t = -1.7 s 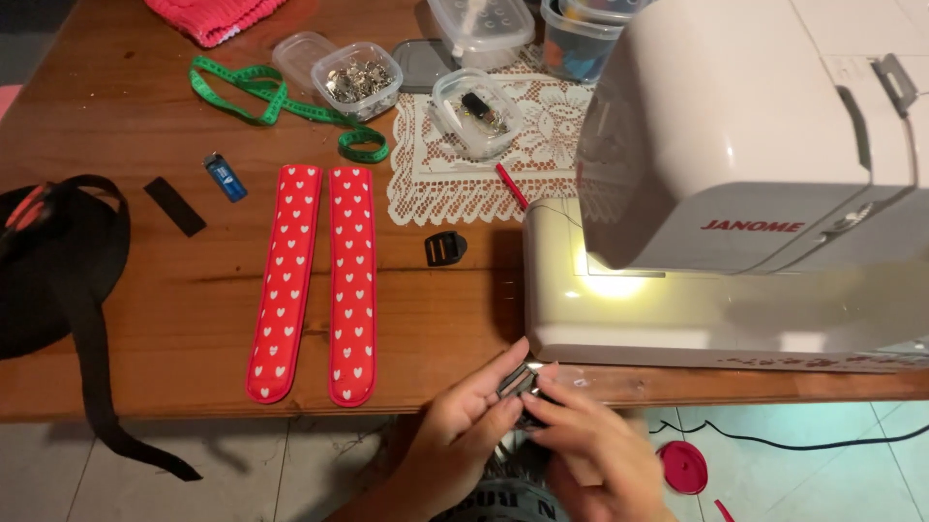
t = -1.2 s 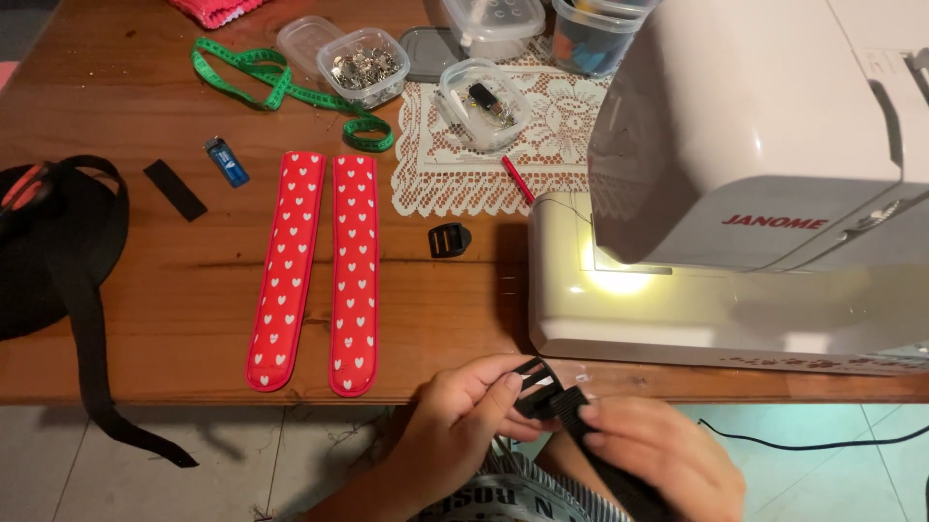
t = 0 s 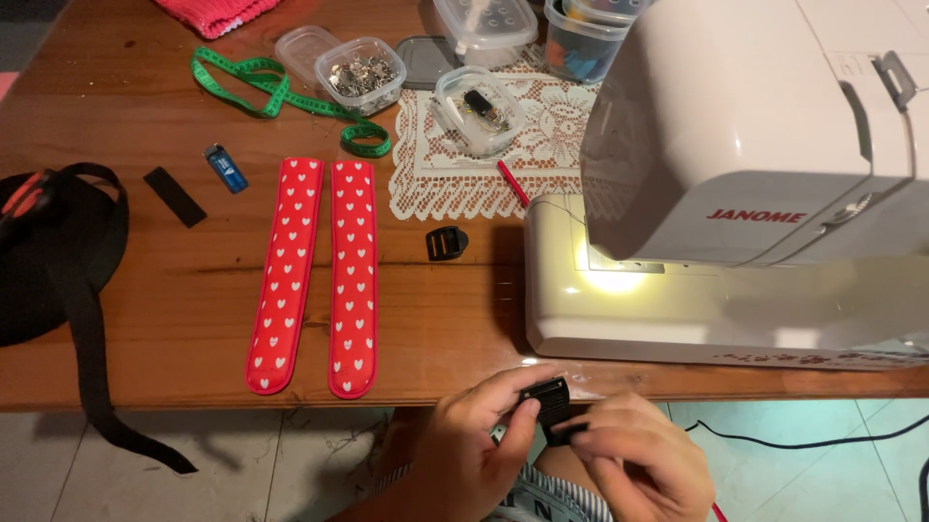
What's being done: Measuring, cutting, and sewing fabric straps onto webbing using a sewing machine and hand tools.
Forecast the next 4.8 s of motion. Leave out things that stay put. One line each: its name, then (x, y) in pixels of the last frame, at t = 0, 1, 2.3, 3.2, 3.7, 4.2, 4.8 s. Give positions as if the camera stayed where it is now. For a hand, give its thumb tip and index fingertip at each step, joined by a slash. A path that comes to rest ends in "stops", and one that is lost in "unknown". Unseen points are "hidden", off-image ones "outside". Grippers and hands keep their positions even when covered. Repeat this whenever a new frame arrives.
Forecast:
red heart-patterned fabric strap: (353, 278) (353, 278) (353, 278) (340, 256) (414, 263) (507, 272) (520, 250)
black plastic strap buckle: (546, 394) (556, 414) (518, 487) (255, 389) hidden hidden hidden
short black webbing piece: (560, 423) (560, 440) (545, 486) (284, 379) hidden hidden hidden
left hand: (529, 405)/(555, 371) (535, 433)/(568, 382) (554, 521)/(553, 454) (286, 385)/(288, 380) unknown
right hand: (585, 444)/(575, 444) (584, 443)/(563, 420) (582, 481)/(572, 476) (355, 384)/(323, 366) unknown

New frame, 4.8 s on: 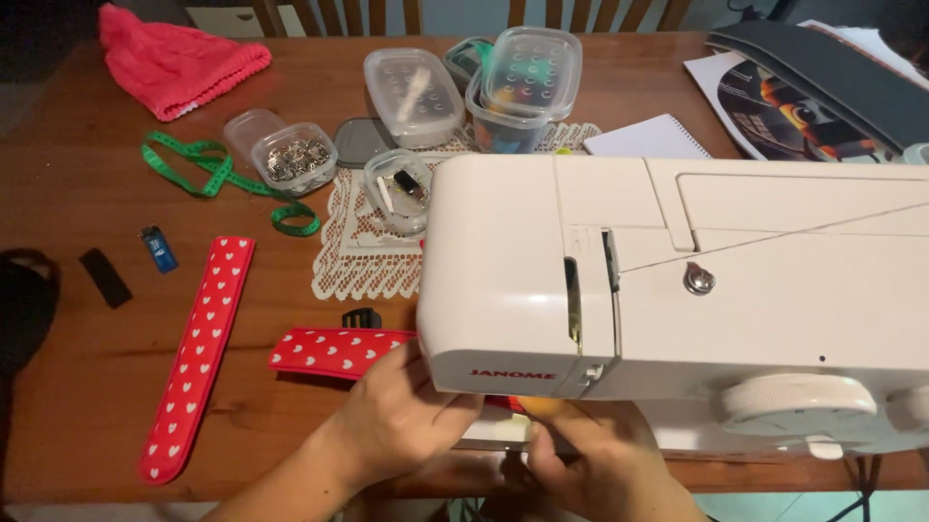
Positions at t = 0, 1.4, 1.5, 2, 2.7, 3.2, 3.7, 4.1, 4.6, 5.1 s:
red heart-patterned fabric strap: (370, 355) (331, 357) (330, 357) (326, 351) (325, 354) (325, 351) (340, 341) (344, 336) stops
left hand: (476, 390)/(470, 392) (482, 406)/(470, 389) (478, 403)/(462, 380) (467, 406)/(453, 364) (466, 394)/(461, 360) (468, 396)/(460, 353) (459, 398)/(460, 359) (465, 382)/(460, 350) (470, 378)/(458, 352) (457, 369)/(468, 321)
right hand: (540, 427)/(531, 402) (505, 416)/(506, 406) (502, 412)/(510, 404) (485, 426)/(501, 395) (522, 421)/(509, 415) (521, 419)/(516, 408) (544, 422)/(530, 404) (553, 419)/(561, 445) (603, 381)/(589, 418) (594, 329)/(581, 351)

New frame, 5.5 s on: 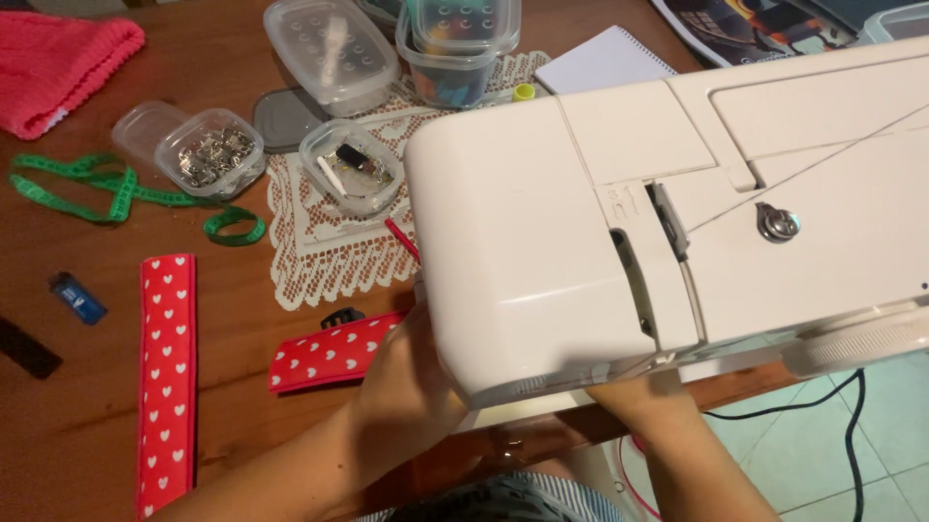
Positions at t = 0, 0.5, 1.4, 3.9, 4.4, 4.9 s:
red heart-patterned fabric strap: (337, 354) (340, 350) (357, 355) (345, 362) stops
left hand: (480, 365)/(480, 317) (479, 364)/(480, 316) (499, 364)/(495, 299) (495, 369)/(502, 318) (493, 361)/(500, 306) (498, 366)/(502, 307)
right hand: (598, 311)/(591, 325) (606, 350)/(596, 358) (607, 345)/(594, 342) unknown

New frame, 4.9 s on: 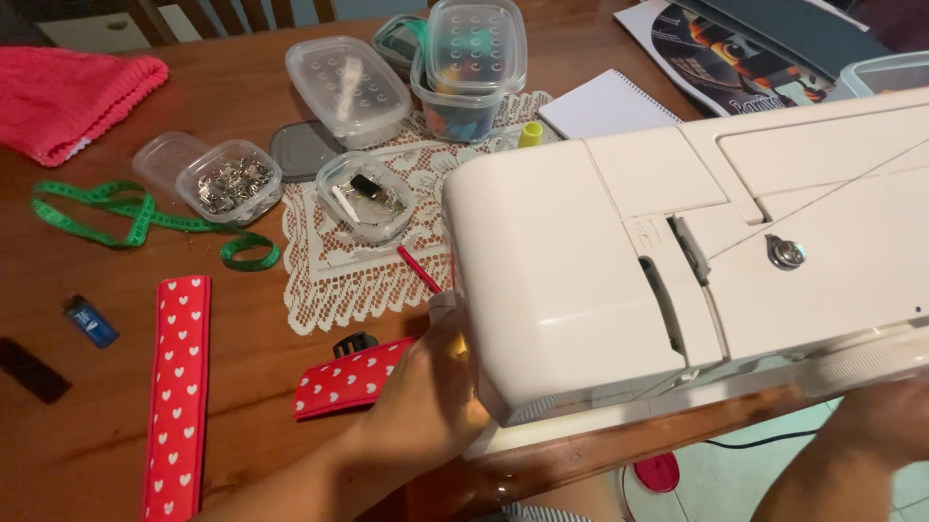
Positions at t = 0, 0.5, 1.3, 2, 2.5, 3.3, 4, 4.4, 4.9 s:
red heart-patterned fabric strap: (354, 378) (355, 378) (355, 365) (357, 369) (356, 382) (355, 388) hidden hidden (325, 401)
left hand: (505, 385)/(509, 328) (506, 387)/(505, 358) (476, 367)/(493, 336) (491, 364)/(502, 326) (502, 381)/(498, 312) (500, 400)/(499, 350) (465, 393)/(464, 361) (474, 380)/(459, 353) (456, 397)/(450, 356)

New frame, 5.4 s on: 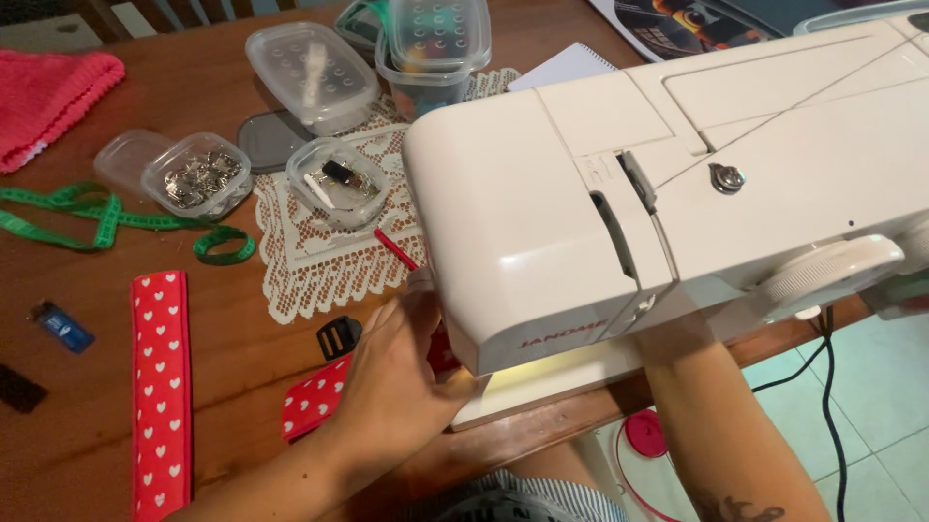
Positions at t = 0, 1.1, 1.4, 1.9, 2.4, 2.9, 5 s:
left hand: (474, 368)/(463, 305) (469, 377)/(442, 361) (468, 374)/(447, 349) (471, 376)/(445, 367) (486, 386)/(458, 323) (517, 390)/(481, 297) (460, 334)/(477, 344)
right hand: (617, 310)/(599, 297) (532, 381)/(555, 423) (535, 386)/(543, 424) (582, 359)/(589, 376) (601, 330)/(607, 341) (620, 315)/(625, 322) (740, 393)/(725, 379)

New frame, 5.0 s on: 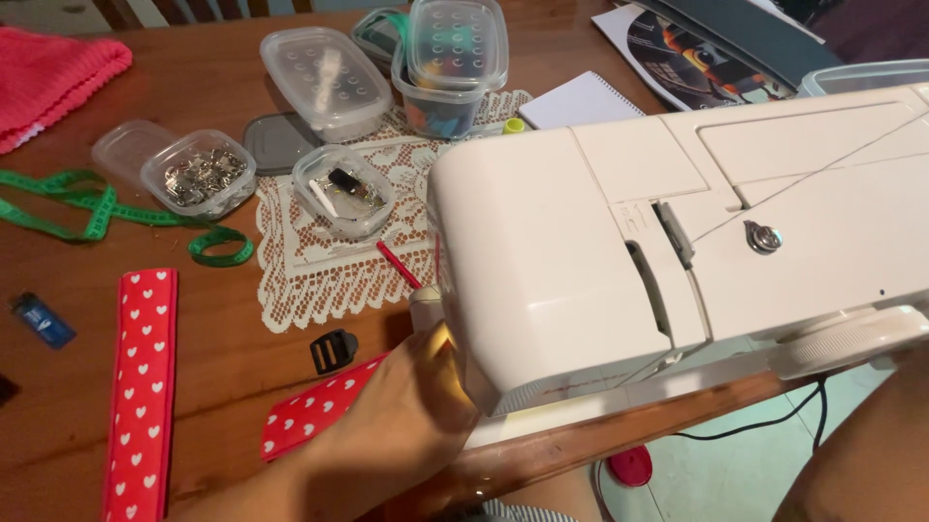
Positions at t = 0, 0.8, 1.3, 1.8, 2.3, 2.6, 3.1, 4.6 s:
left hand: (464, 364)/(479, 374) (481, 363)/(490, 353) (485, 363)/(493, 352) (474, 342)/(490, 350) (473, 397)/(480, 377) (469, 399)/(466, 389) (466, 396)/(468, 390) (452, 404)/(455, 376)
right hand: (754, 454)/(738, 438) (604, 385)/(582, 384) (609, 369)/(597, 356) (613, 372)/(598, 370) (607, 388)/(587, 375) (600, 393)/(572, 373) (620, 393)/(588, 388) (601, 352)/(590, 346)

